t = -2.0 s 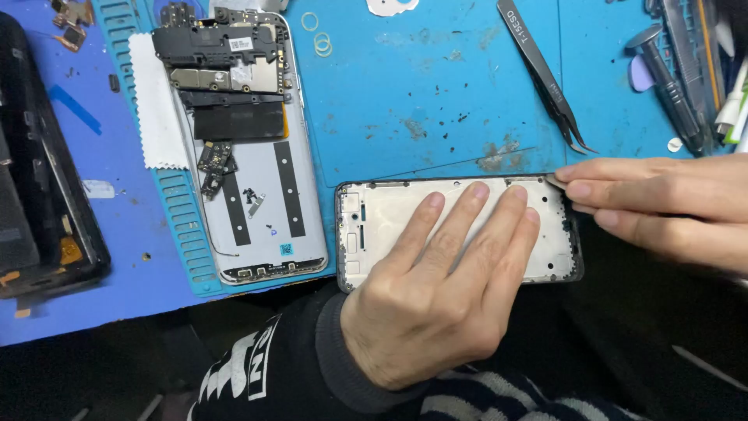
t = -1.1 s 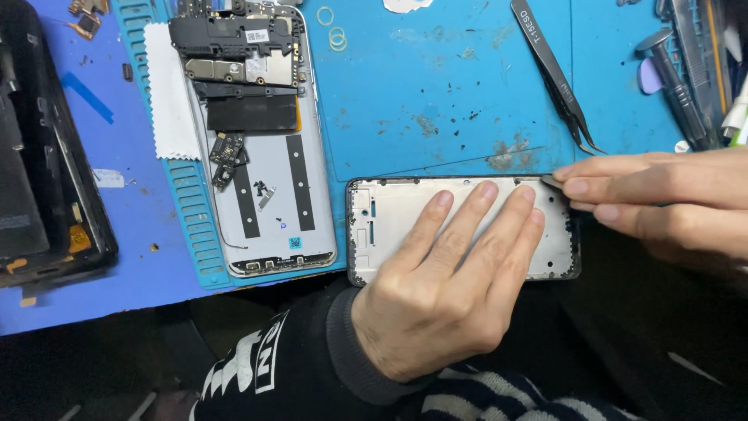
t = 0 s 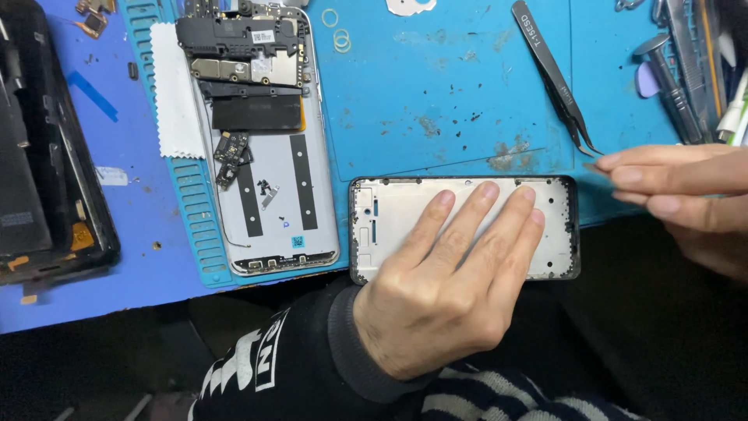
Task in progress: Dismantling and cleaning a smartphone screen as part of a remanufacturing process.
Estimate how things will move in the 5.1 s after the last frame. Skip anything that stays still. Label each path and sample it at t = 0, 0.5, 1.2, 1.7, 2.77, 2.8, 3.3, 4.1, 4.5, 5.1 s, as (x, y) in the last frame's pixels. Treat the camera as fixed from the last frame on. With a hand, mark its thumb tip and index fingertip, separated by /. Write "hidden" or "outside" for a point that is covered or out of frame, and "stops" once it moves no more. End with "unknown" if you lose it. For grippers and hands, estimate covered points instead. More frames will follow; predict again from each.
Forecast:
smartphone mid-frame with silver plate and battery: (464, 229) (466, 230) (461, 231) (541, 197) (518, 188) (515, 185) (510, 191) (526, 202) (508, 203) (487, 210)
metal-handled scraper blade: (610, 175) (619, 171) (686, 261) (724, 198) hidden hidden (601, 32) outside (744, 159) (672, 246)
black curved tweezers: (554, 77) (554, 77) (554, 77) (554, 77) (554, 77) (554, 77) (568, 31) (638, 68) stops
left hand: (511, 262)/(529, 209) (508, 259)/(528, 210) (500, 263)/(524, 211) (540, 202)/(559, 141) (468, 151)/outside (465, 148)/outside (466, 152)/outside (598, 256)/(627, 205) (533, 245)/(561, 201) (531, 245)/(548, 201)
right hand: (646, 207)/(660, 192) (663, 196)/(664, 186) (637, 230)/(640, 220) (655, 191)/(673, 207) outside/(732, 132) outside/(733, 106) (581, 111)/(623, 95) outside/(716, 130) (702, 145)/(744, 139) (625, 215)/(600, 212)

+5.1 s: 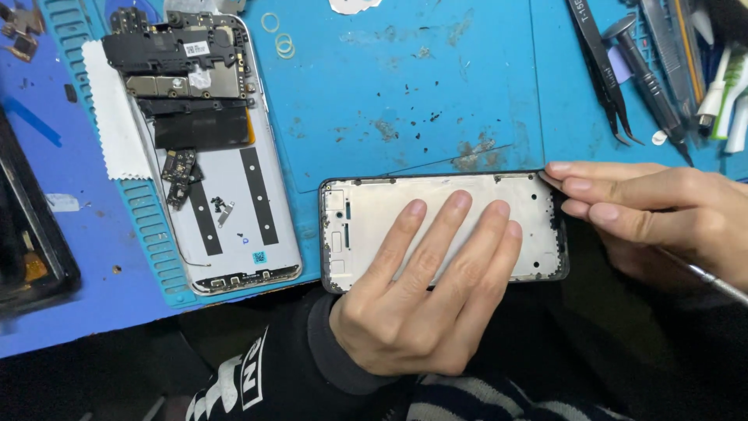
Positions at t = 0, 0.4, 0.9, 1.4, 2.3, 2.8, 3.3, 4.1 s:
metal-handled scraper blade: (654, 246) (661, 243) (577, 191) (670, 207) (657, 200) (653, 197) (665, 171) (661, 175)
right hand: (607, 214)/(581, 211) (607, 202)/(576, 192) (598, 209)/(599, 199) (609, 195)/(607, 194) (590, 185)/(608, 183) (584, 186)/(601, 181) (582, 159)/(608, 154) (587, 171)/(619, 161)

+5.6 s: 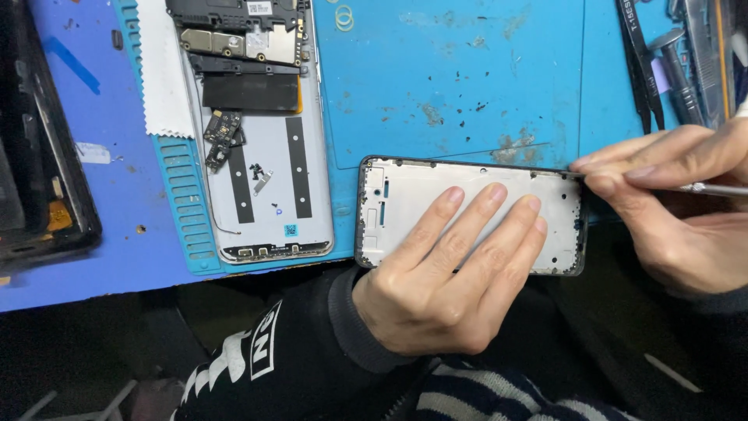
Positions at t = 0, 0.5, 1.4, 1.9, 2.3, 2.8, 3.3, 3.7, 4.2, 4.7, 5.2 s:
smartphone mid-frame with silver plate and battery: (471, 216) (470, 217) (471, 219) (469, 219) (469, 216) (471, 219) (471, 220) (471, 222) (474, 248) (465, 238) (478, 241)
metal-handled scraper blade: (684, 187) (702, 185) (658, 178) (672, 177) (636, 171) (674, 236) (673, 235) (672, 237) (683, 266) (639, 214) (688, 247)
left hand: (515, 261)/(531, 218) (519, 254)/(530, 218) (513, 267)/(528, 225) (513, 266)/(525, 226) (511, 264)/(526, 222) (521, 249)/(534, 218) (518, 256)/(532, 222) (515, 267)/(531, 226) (510, 292)/(535, 254) (509, 273)/(518, 250) (515, 285)/(540, 249)
right hand: (599, 168)/(649, 168) (631, 171)/(667, 171) (571, 166)/(630, 170) (583, 161)/(640, 167) (550, 162)/(599, 158) (597, 201)/(639, 202) (598, 196)/(623, 195) (602, 204)/(607, 197) (606, 221)/(608, 213) (623, 197)/(581, 194) (620, 209)/(616, 203)

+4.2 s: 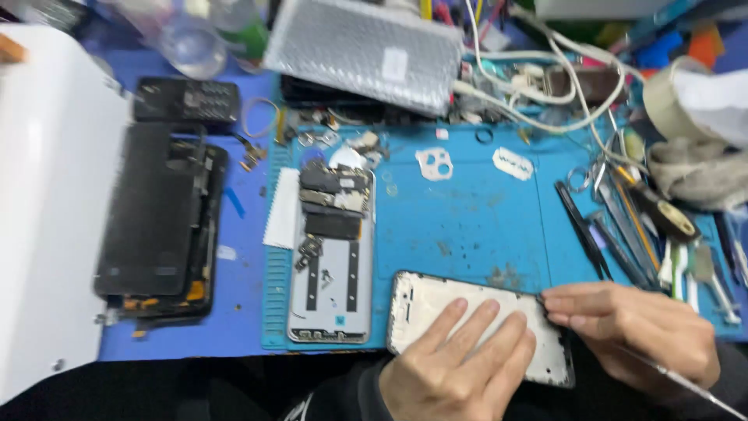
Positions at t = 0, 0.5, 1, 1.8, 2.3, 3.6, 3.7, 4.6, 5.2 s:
smartphone mid-frame with silver plate and battery: (479, 329) (473, 322) (481, 322) (477, 313) stops
metal-handled scraper blade: (637, 357) (623, 330) (639, 342) (633, 339) (671, 347) (638, 340) (625, 339) (672, 346) (689, 330)
left hand: (508, 364)/(521, 334) (507, 352)/(511, 333) (509, 357)/(522, 328) (499, 343)/(513, 318) (506, 344)/(515, 314) (505, 351)/(515, 320) stops
right hand: (579, 322)/(575, 313) (605, 314)/(573, 311) (586, 312)/(580, 307) (588, 328)/(577, 312) (613, 323)/(597, 322) (589, 328)/(582, 316) (585, 330)/(568, 313) (613, 319)/(608, 315) (629, 306)/(627, 310)

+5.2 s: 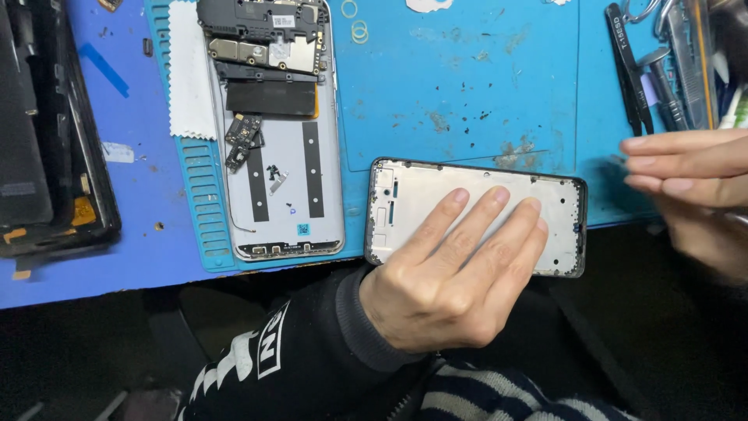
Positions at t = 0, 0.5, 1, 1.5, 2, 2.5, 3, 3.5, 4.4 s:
smartphone mid-frame with silver plate and battery: (476, 218) (471, 218) (488, 227) (486, 214) (486, 223) (492, 230) (478, 218) stops
metal-handled scraper blade: (719, 208) (722, 227) (623, 169) (589, 145) (558, 146) (597, 156) (735, 175) (687, 220) (677, 270)
left hand: (519, 256)/(528, 222) (513, 257)/(529, 217) (518, 270)/(542, 232) (520, 250)/(524, 216) (524, 261)/(531, 229) (521, 276)/(547, 235) (516, 249)/(536, 222) (521, 234)/(536, 213) (521, 241)/(534, 217)
right hand: (649, 184)/(646, 190) (631, 195)/(636, 194) (605, 188)/(618, 155) (560, 168)/(577, 151) (572, 147)/(592, 137) (558, 165)/(605, 68) (746, 150)/(695, 178) (615, 191)/(639, 188) (631, 221)/(610, 208)

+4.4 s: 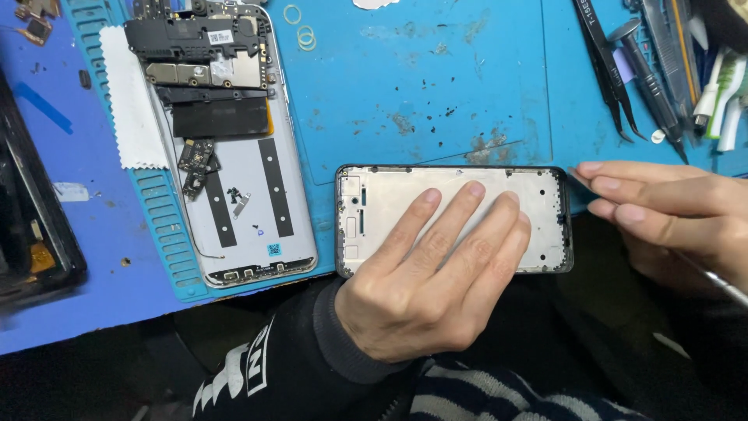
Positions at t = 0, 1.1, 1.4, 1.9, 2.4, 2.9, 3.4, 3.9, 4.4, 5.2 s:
metal-handled scraper blade: (676, 250) (632, 230) (617, 224) (549, 197) (537, 188) (603, 227) (645, 207) (628, 216) (631, 199) (671, 188)
left hand: (504, 242)/(516, 215) (497, 261)/(501, 226) (496, 264)/(500, 229) (497, 266)/(501, 231) (496, 267)/(502, 232) (496, 266)/(504, 223) (495, 261)/(504, 223) (497, 265)/(507, 225) (495, 268)/(504, 230) (501, 257)/(506, 226)
right hand: (626, 202)/(603, 190) (583, 202)/(577, 196) (572, 204)/(569, 191) (572, 205)/(571, 196) (549, 216)/(556, 206) (532, 212)/(524, 194) (584, 186)/(587, 180) (558, 197)/(567, 195) (560, 184)/(568, 180) (597, 176)/(609, 169)

